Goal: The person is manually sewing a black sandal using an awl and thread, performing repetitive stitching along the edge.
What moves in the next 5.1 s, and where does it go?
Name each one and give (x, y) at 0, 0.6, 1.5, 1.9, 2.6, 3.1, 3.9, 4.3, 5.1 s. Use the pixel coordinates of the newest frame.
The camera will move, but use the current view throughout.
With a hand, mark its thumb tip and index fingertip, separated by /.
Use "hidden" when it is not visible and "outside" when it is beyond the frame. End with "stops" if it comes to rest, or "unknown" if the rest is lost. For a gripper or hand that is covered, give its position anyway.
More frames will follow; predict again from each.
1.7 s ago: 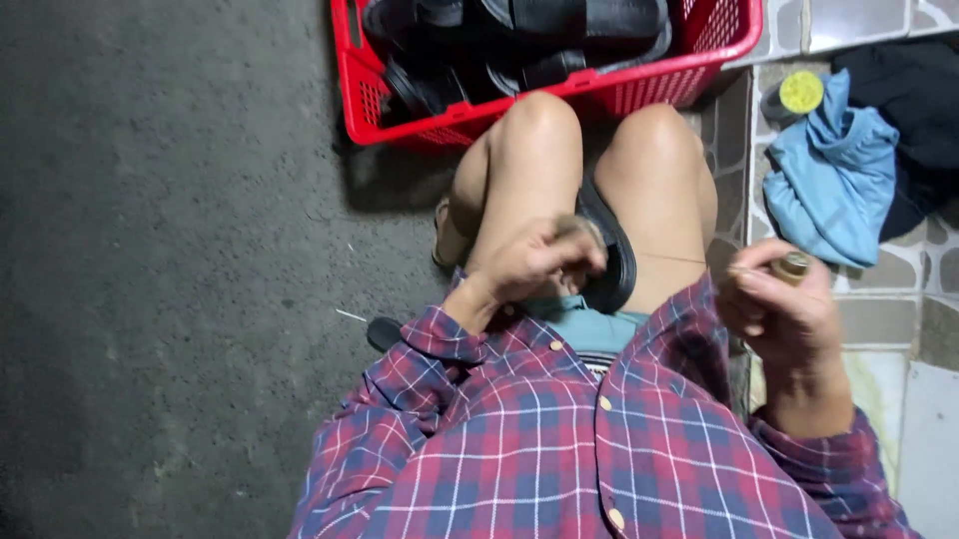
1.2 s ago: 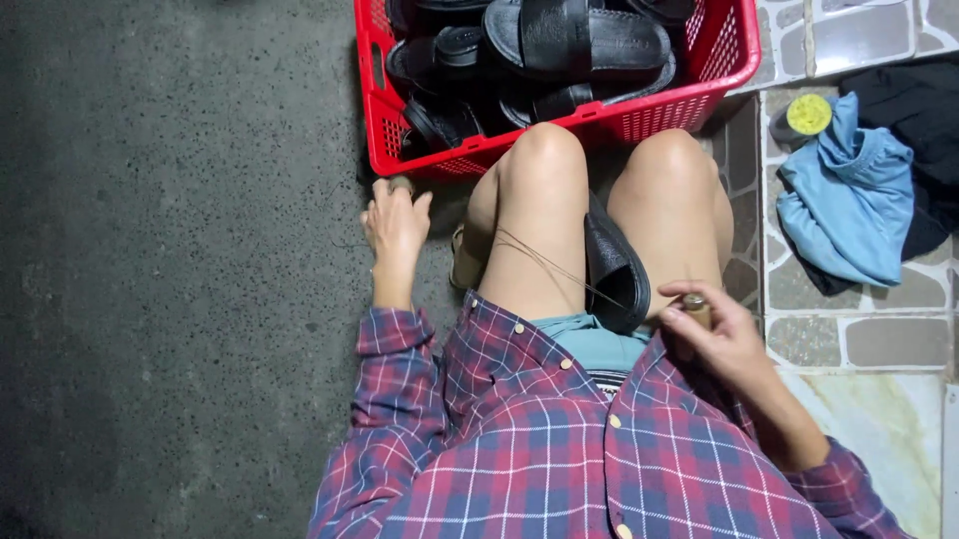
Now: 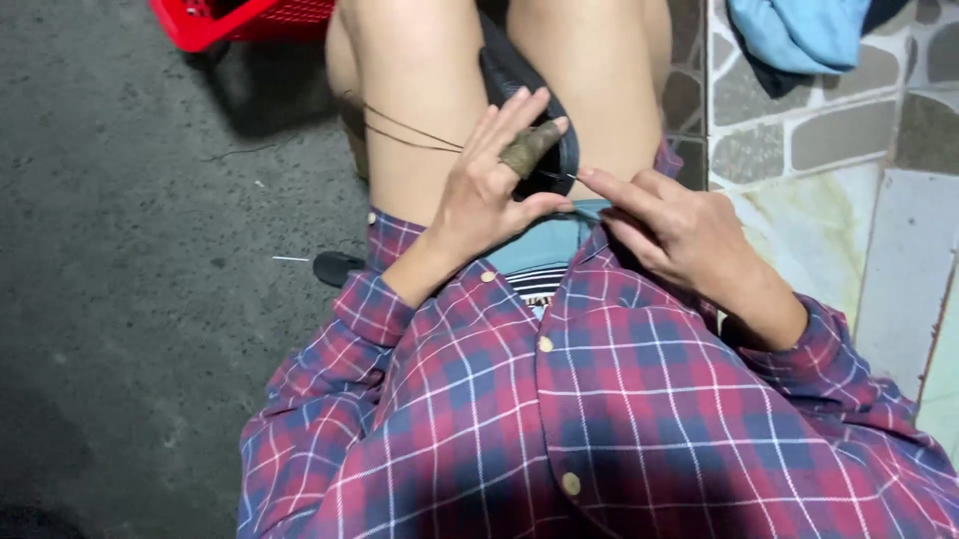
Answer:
black sandal: (524, 105) (518, 97) (509, 81) (507, 84) (502, 105) stops
wooden-handled awl: (617, 201) (608, 189) (602, 183) (593, 177) (597, 184) (603, 191) (639, 197) (594, 224) hidden
dark sewing thread: (412, 135) (412, 135) (412, 135) (412, 135) (402, 182) (399, 187) (402, 192) (402, 198) (466, 194)
left hand: (574, 210)/(561, 119) (574, 206)/(555, 119) (577, 205)/(566, 113) (569, 209)/(559, 115) (539, 197)/(549, 192) (534, 193)/(531, 168) (528, 198)/(524, 184) (540, 198)/(534, 204) (451, 51)/(411, 79)
right hand: (611, 216)/(589, 173) (604, 209)/(579, 165) (610, 189)/(574, 162) (575, 188)/(563, 165) (592, 189)/(570, 182) (594, 199)/(568, 183) (588, 209)/(593, 190) (566, 244)/(558, 209) unknown

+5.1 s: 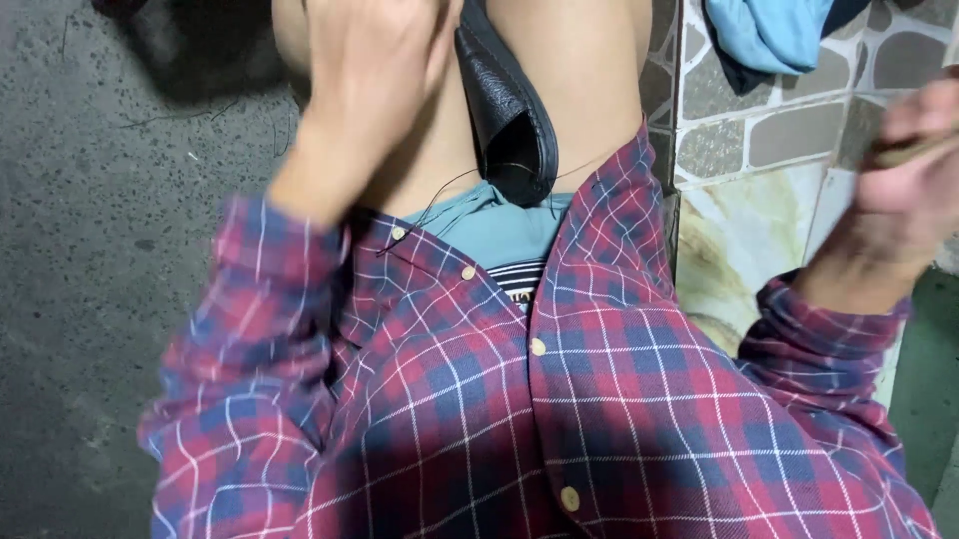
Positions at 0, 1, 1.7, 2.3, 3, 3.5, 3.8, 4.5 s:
wooden-handled awl: hidden (599, 167) (600, 172) (614, 180) (613, 172) (618, 164) (619, 158) (616, 171)
dark sewing thread: (457, 180) (455, 174) (451, 168) (470, 173) (386, 205) (510, 119) (561, 124) (533, 121)
left hand: (457, 15)/(404, 43) (399, 64)/(382, 68) (441, 21)/(427, 20) (516, 43)/(509, 26) (539, 193)/(491, 203) (446, 75)/(482, 99) outside/(630, 9) outside/(555, 7)

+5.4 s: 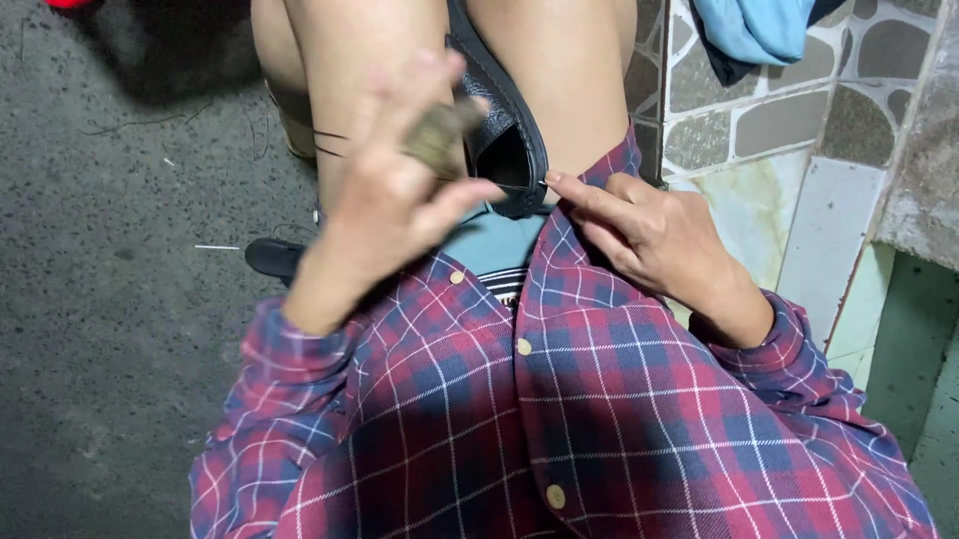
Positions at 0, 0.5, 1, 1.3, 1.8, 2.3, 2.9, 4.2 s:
black sandal: (499, 117) (498, 104) (489, 82) (489, 86) (498, 102) stops
wooden-handled awl: (587, 202) (616, 199) (600, 187) (580, 176) (576, 186) (585, 188) (678, 209) (571, 223)
dark sewing thread: (333, 144) (333, 144) (333, 144) (333, 144) (356, 169) (370, 175) (401, 179) (368, 207)
left hand: (497, 185)/(460, 158) (545, 223)/(488, 204) (550, 216)/(532, 154) (546, 215)/(535, 144) (465, 211)/(461, 228) (518, 190)/(523, 183) (536, 173)/(531, 152) (513, 190)/(515, 202)
right hand: (589, 215)/(556, 179) (592, 219)/(559, 180) (598, 206)/(559, 175) (576, 198)/(549, 172) (571, 205)/(542, 189) (580, 200)/(549, 190) (683, 225)/(634, 184) (564, 234)/(550, 208)

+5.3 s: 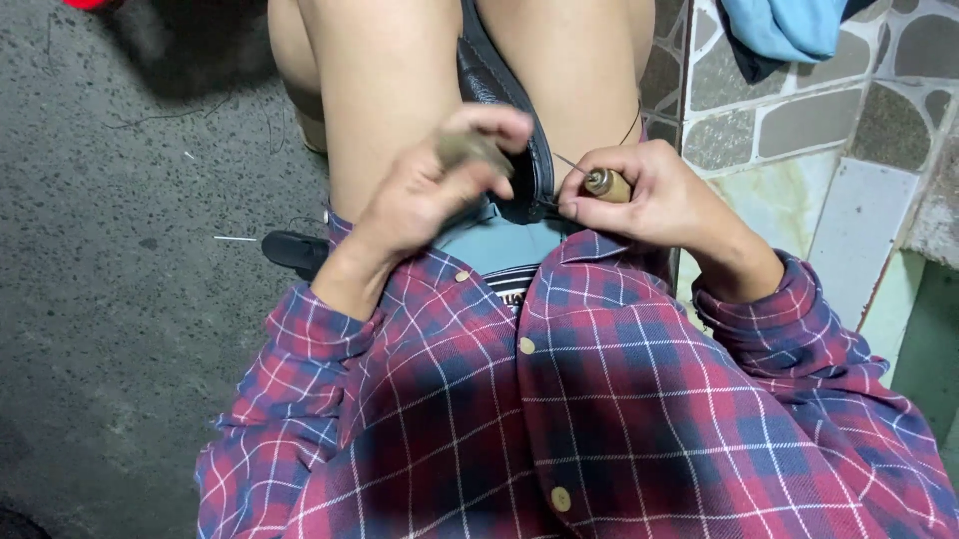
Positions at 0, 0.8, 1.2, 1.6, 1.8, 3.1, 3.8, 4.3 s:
wooden-handled awl: (605, 184) (597, 161) (641, 154) (590, 192) (590, 195) (590, 175) (589, 182) (589, 184)
dark sewing thread: (548, 210) (526, 140) (560, 176) (401, 160) (401, 160) (401, 160) (369, 188) (365, 186)
left hand: (492, 164)/(514, 168) outside (528, 170)/(519, 193) (232, 54)/(184, 60) (435, 144)/(420, 91) (557, 211)/(508, 199) (517, 224)/(528, 219) (517, 184)/(521, 162)
right hand: (564, 210)/(562, 207) (552, 194)/(557, 196) (585, 182)/(579, 162) (596, 206)/(563, 169) (596, 211)/(563, 172) (580, 197)/(554, 174) (578, 202)/(552, 189) (584, 201)/(548, 185)

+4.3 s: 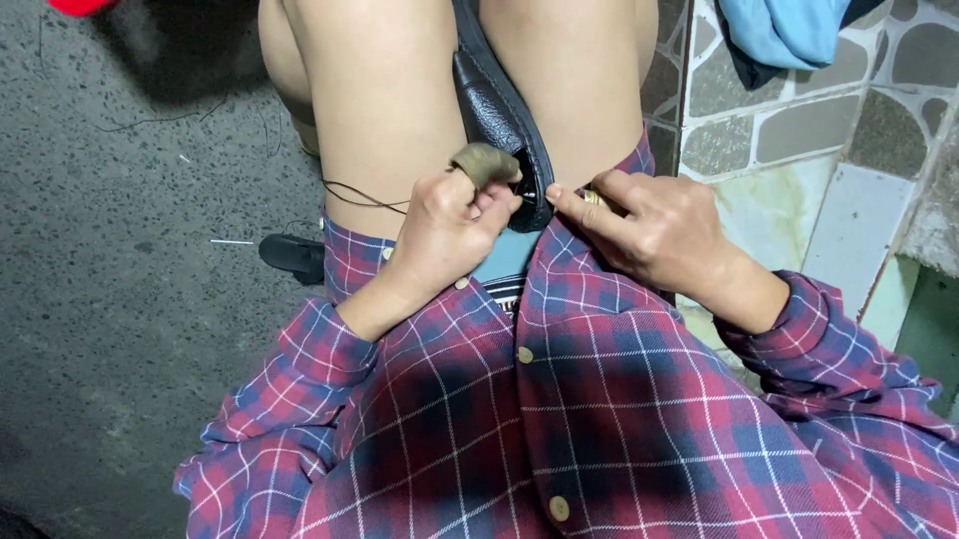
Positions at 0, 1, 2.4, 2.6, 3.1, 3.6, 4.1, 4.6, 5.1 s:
wooden-handled awl: (593, 199) (675, 228) (579, 233) (688, 196) (608, 201) (604, 164) (601, 156) (652, 128) (599, 195)
dark sewing thread: (369, 201) (372, 203) (405, 211) (583, 194) (432, 199) (530, 171) (531, 74) (575, 170) (386, 118)
left hand: (521, 198)/(525, 177) (527, 192)/(517, 182) (526, 215)/(530, 222) (510, 210)/(510, 209) (520, 222)/(486, 230) (469, 103)/(490, 132) outside/(533, 18) (550, 161)/(550, 201) (271, 84)/(216, 48)
right hand: (589, 216)/(553, 199) (638, 256)/(623, 203) (580, 244)/(562, 219) (647, 192)/(628, 164) (574, 214)/(577, 188) (568, 207)/(567, 203) (561, 195)/(566, 190) (603, 164)/(593, 149) (603, 211)/(562, 172)

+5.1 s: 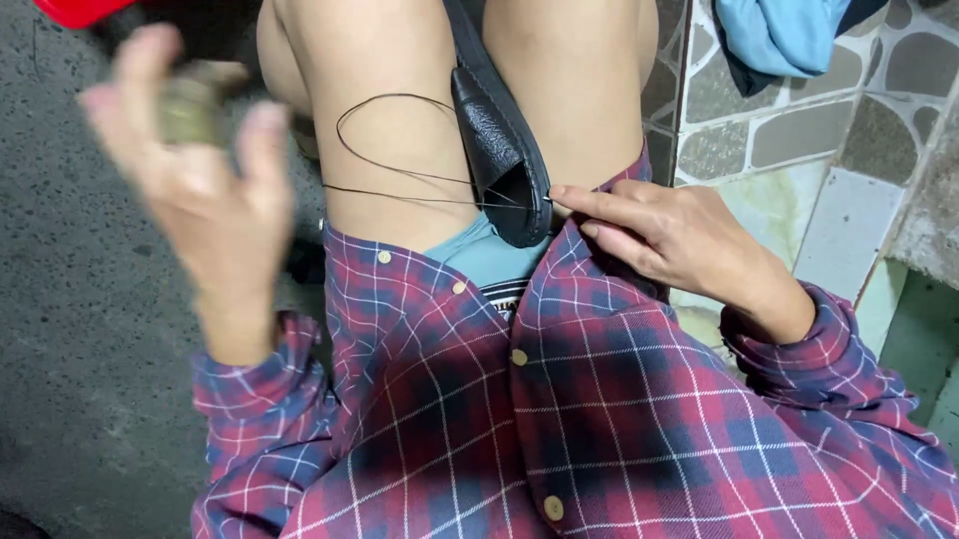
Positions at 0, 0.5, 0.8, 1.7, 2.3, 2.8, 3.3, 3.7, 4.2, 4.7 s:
black sandal: (499, 141) (503, 128) (504, 122) (490, 117) (518, 88) (512, 126) stops
wooden-handled awl: (596, 216) (602, 219) (602, 211) (590, 219) (576, 216) (579, 217) (581, 210) (583, 206) (573, 206) (571, 215)
dark sewing thread: (390, 165) (390, 165) (390, 165) (390, 165) (390, 165) (357, 264) (372, 248) (374, 244) (493, 256) (383, 233)
left hand: (282, 116)/(226, 80) (552, 250)/(486, 224) (557, 243)/(496, 228) (554, 239)/(515, 209) (534, 217)/(523, 160) (483, 255)/(468, 235) (513, 218)/(506, 193) (515, 225)/(497, 214) (438, 255)/(443, 221) (485, 244)/(485, 238)
right hand: (600, 230)/(561, 192) (611, 226)/(562, 193) (625, 223)/(562, 190) (579, 226)/(554, 211) (565, 225)/(542, 204) (573, 229)/(554, 210) (573, 225)/(553, 201) (575, 224)/(553, 197) (567, 211)/(545, 188) (563, 223)/(545, 206)

